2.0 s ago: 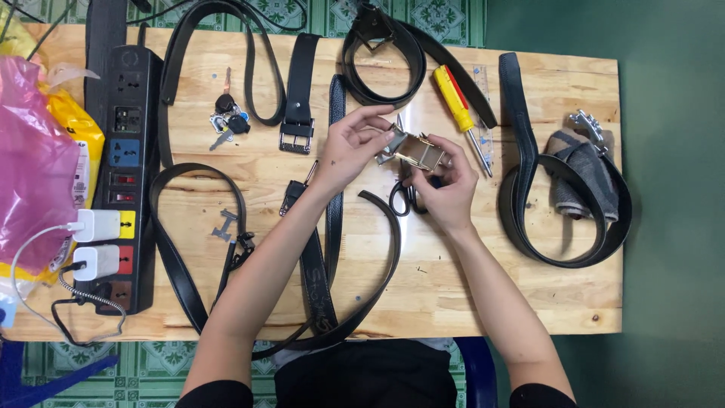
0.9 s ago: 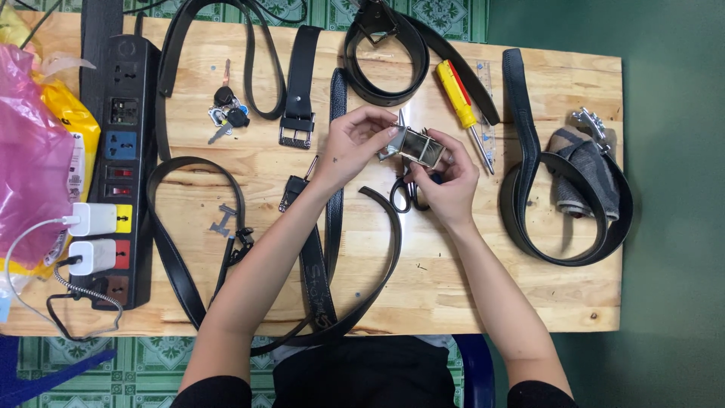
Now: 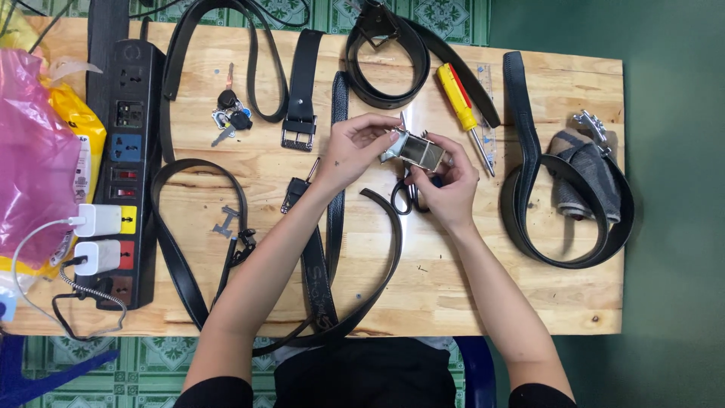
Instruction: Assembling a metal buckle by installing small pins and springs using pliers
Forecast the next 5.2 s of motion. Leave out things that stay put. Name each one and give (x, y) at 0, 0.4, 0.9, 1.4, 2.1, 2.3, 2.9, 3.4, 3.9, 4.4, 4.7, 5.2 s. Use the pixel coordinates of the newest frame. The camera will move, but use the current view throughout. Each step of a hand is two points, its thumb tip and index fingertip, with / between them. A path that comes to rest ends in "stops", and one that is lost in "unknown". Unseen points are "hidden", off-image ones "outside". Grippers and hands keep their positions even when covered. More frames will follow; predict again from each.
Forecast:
metal belt buckle: (416, 150) (416, 155) (415, 166) (417, 172) (421, 171) (416, 165) (414, 158) (420, 154) stops
left hand: (400, 136)/(400, 118) (399, 139)/(407, 132) (398, 153)/(410, 145) (401, 165)/(405, 148) (408, 174)/(414, 145) (404, 163)/(412, 138) (403, 163)/(413, 137) (404, 154)/(412, 140) (401, 152)/(401, 130) (406, 152)/(406, 129) (404, 153)/(406, 132) (403, 160)/(407, 138)
right hand: (414, 168)/(431, 133) (419, 170)/(433, 139) (393, 173)/(416, 142) (397, 178)/(413, 152) (404, 170)/(425, 148) (402, 168)/(424, 147) (401, 163)/(423, 144) (417, 155)/(430, 140) (419, 155)/(438, 134) (425, 154)/(430, 138) (428, 154)/(430, 142) (427, 155)/(430, 145)

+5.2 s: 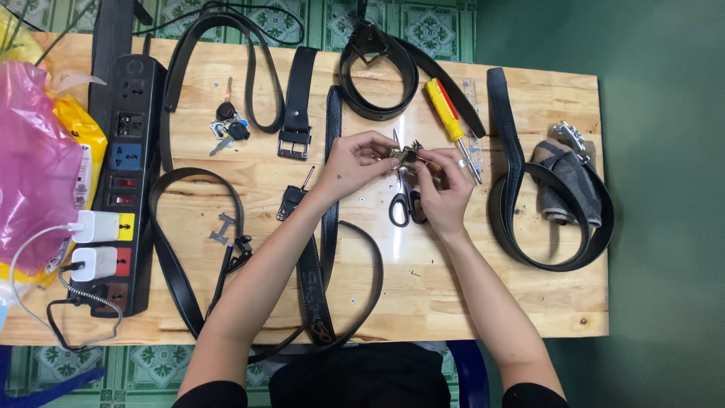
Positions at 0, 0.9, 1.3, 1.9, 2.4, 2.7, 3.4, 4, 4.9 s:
metal belt buckle: (408, 156) (401, 160) (399, 162) (401, 162) (401, 160) (395, 158) (395, 155) (400, 161) (389, 126)
left hand: (395, 166)/(398, 145) (400, 167)/(401, 147) (401, 169)/(403, 149) (401, 171)/(401, 151) (398, 163)/(400, 138) (394, 157)/(397, 136) (395, 157)/(399, 136) (395, 166)/(402, 146) (375, 135)/(372, 113)
right hand: (417, 160)/(420, 150) (414, 161)/(412, 163) (414, 163)/(412, 166) (412, 162)/(412, 163) (402, 168)/(409, 154) (396, 172)/(403, 157) (401, 170)/(407, 152) (408, 167)/(406, 159) (413, 170)/(426, 166)

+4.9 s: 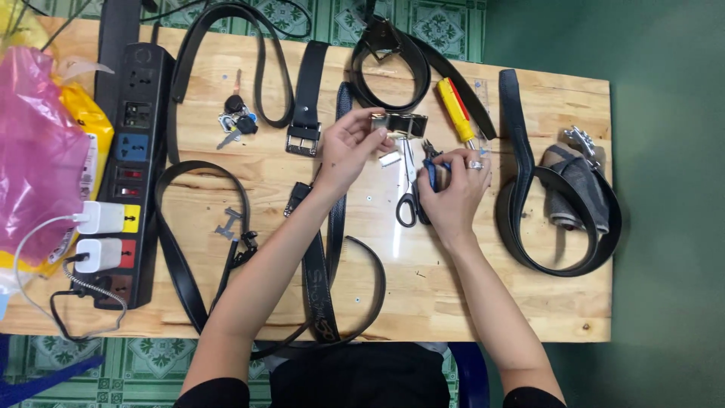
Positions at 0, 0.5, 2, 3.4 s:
metal belt buckle: (400, 124) (401, 125) (402, 142) (401, 147)
blue-handled pliers: (434, 162) (434, 160) (429, 165) (417, 167)
left hand: (386, 132)/(383, 110) (387, 133)/(384, 111) (399, 145)/(409, 126) (399, 150)/(402, 128)
right hand: (422, 169)/(436, 166) (426, 169)/(438, 168) (418, 168)/(437, 142) (412, 162)/(431, 142)

